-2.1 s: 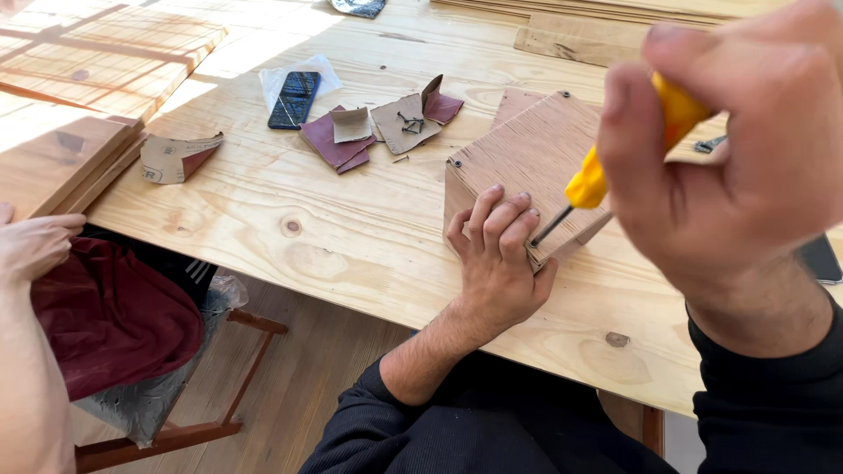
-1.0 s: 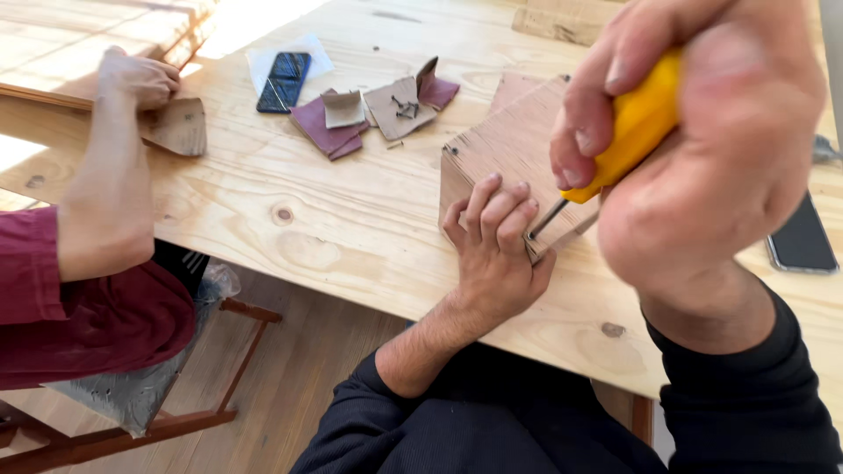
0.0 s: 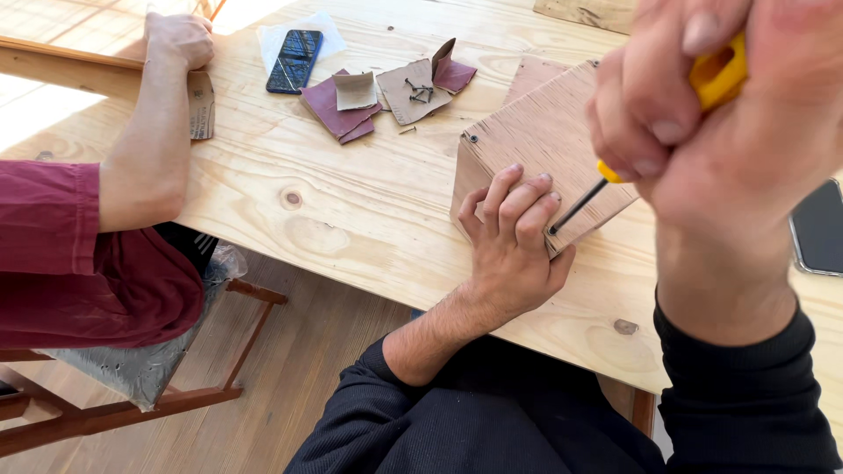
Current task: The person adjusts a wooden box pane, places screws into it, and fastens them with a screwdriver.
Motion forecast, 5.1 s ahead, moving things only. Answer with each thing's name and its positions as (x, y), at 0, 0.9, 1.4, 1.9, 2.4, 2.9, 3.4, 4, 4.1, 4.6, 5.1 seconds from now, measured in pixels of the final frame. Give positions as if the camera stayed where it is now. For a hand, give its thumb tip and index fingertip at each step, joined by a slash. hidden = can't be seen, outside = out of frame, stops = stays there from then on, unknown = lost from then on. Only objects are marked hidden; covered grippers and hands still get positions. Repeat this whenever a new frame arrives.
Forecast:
yellow-handled screwdriver: (652, 134) (661, 142) (657, 140) (660, 144) (672, 153) (679, 122) (677, 124) (681, 120) (653, 130) (670, 92) (666, 122)
right hand: outside/(711, 45) (808, 16)/(719, 61) outside/(709, 41) (767, 23)/(679, 81) (800, 46)/(674, 123) (750, 44)/(647, 73) (789, 18)/(709, 77) outside/(801, 26) (743, 10)/(711, 46) (719, 20)/(648, 85) outside/(704, 61)

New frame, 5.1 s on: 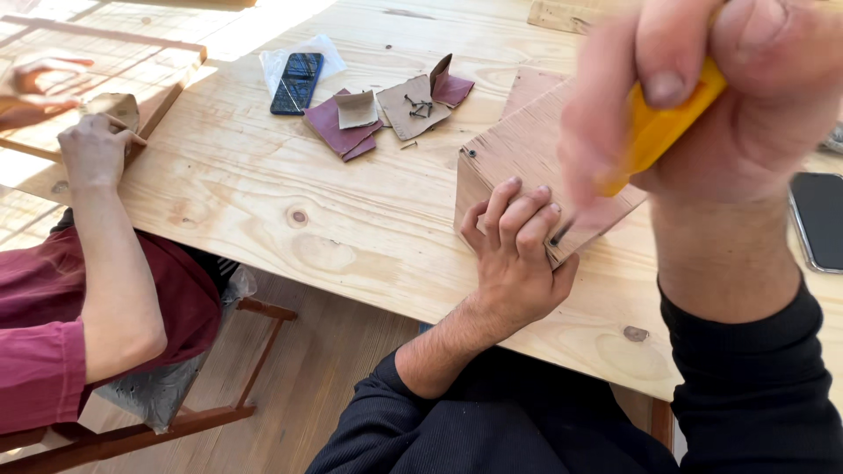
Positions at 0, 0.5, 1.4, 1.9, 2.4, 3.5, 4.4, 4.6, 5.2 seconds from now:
yellow-handled screwdriver: (639, 147) (627, 170) (633, 185) (656, 159) (806, 231) (642, 223) (653, 223) stops
left hand: (574, 245)/(555, 213) (569, 243)/(555, 213) (566, 242)/(556, 214) (573, 245)/(555, 212) (414, 125)/(410, 112) (394, 115)/(407, 108) (517, 170)/(500, 173) (512, 164)/(502, 178) (513, 171)/(509, 185)
right hand: (748, 6)/(670, 90) (749, 77)/(669, 110) (715, 97)/(669, 111) (694, 77)/(672, 90) (721, 171)/(729, 144) (606, 259)/(584, 204) stops

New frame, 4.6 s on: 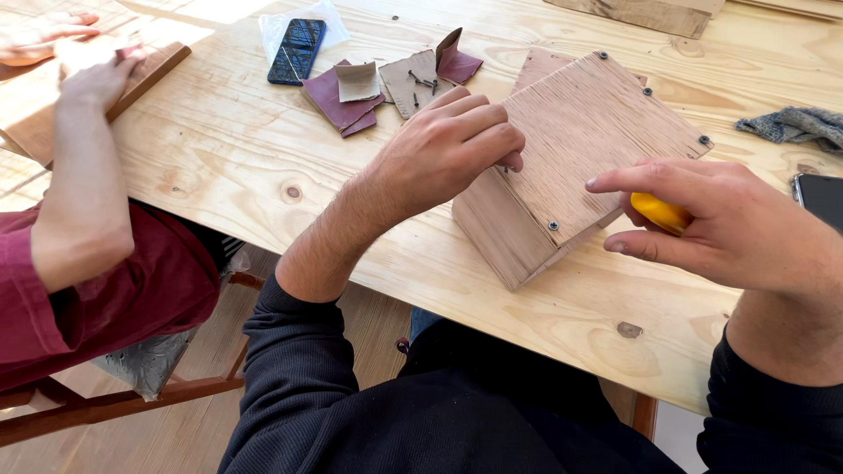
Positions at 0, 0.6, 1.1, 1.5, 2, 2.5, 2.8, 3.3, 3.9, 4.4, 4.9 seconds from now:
yellow-handled screwdriver: (659, 213) (656, 213) (657, 212) (657, 212) (657, 211) (658, 212) (656, 212) (657, 212) (658, 212) (662, 215) (748, 123)
small dark screw: (504, 170) (510, 164) (515, 159) (518, 155) (509, 165) (510, 160) (511, 157) (511, 157) hidden hidden (507, 163)
left hand: (516, 142)/(505, 156) (517, 150)/(512, 165) (513, 157)/(532, 163) (530, 175)/(511, 153) (510, 150)/(516, 163) (532, 161)/(513, 152) (513, 154)/(536, 155) (508, 152)/(534, 130) (523, 162)/(513, 157) (521, 157)/(506, 156) (495, 145)/(511, 139)
right hand: (615, 248)/(595, 189) (613, 248)/(590, 189) (613, 247)/(591, 190) (616, 247)/(592, 188) (614, 248)/(592, 188) (616, 245)/(592, 187) (615, 245)/(590, 188) (614, 246)/(590, 188) (615, 247)/(593, 190) (632, 240)/(597, 187) outside/(803, 17)

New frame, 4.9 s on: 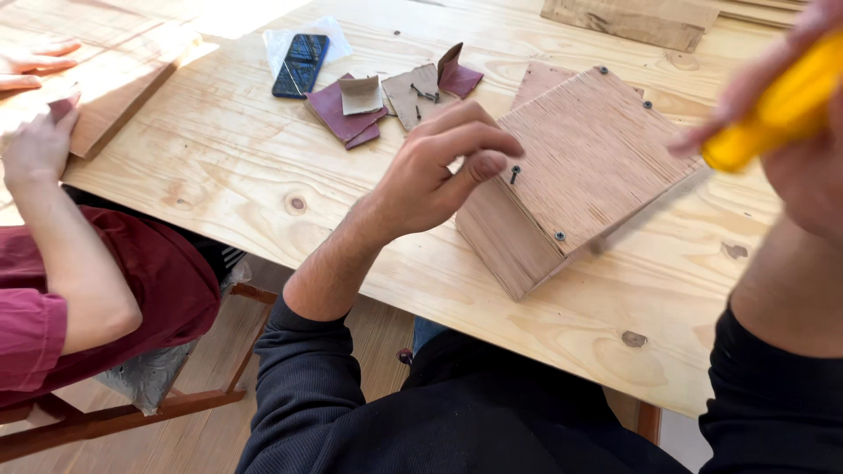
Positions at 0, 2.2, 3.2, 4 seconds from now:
yellow-handled screwdriver: (748, 134) (576, 24) (583, 34) (546, 46)
small dark screw: (515, 174) (510, 175) (502, 168) (498, 169)
left hand: (504, 157)/(519, 151) (517, 161)/(526, 173) (514, 168)/(516, 183) (512, 181)/(523, 183)
right hand: (842, 88)/(797, 34) outside outside (577, 0)/outside

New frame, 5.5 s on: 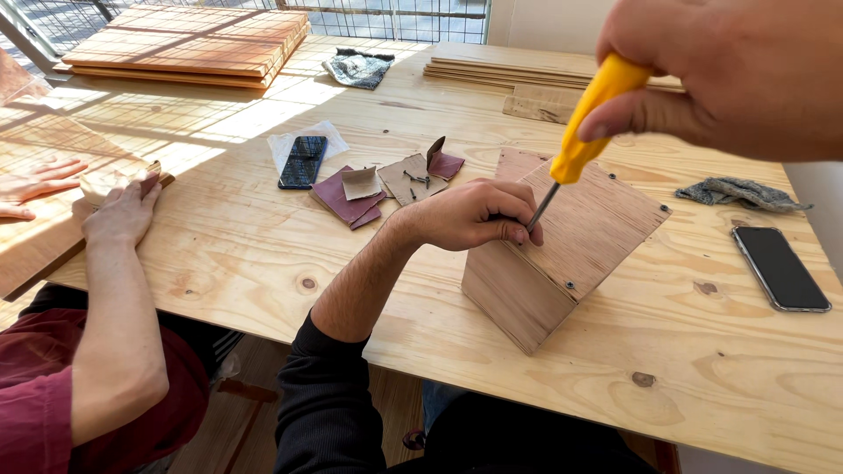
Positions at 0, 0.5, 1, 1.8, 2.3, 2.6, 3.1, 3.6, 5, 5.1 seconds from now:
yellow-handled screwdriver: (580, 145) (583, 151) (582, 135) (585, 149) (562, 162) (565, 147) (589, 139) (571, 147) (573, 154) (571, 155)
right hand: (597, 122)/(616, 77) (575, 115)/(619, 94) (587, 53)/(641, 78) (622, 88)/(654, 120) (565, 94)/(589, 102) (586, 77)/(630, 87) (626, 77)/(673, 106) (576, 75)/(629, 86) (557, 126)/(606, 98) (558, 108)/(602, 88)

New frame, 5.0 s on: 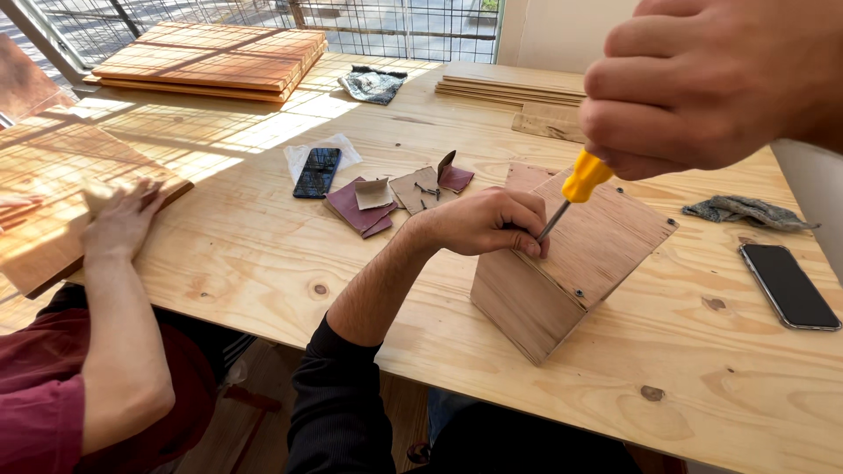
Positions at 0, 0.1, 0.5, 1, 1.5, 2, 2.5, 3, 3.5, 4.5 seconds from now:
yellow-handled screwdriver: (589, 171) (586, 173) (581, 181) (563, 181) (568, 185) (575, 192) (582, 190) (574, 190) (594, 184) (575, 195)
right hand: (574, 145)/(621, 119) (574, 128)/(616, 110) (574, 135)/(632, 120) (550, 142)/(616, 129) (554, 138)/(618, 134) (565, 156)/(632, 136) (574, 139)/(638, 136) (565, 123)/(634, 120) (609, 116)/(663, 135) (580, 138)/(625, 150)

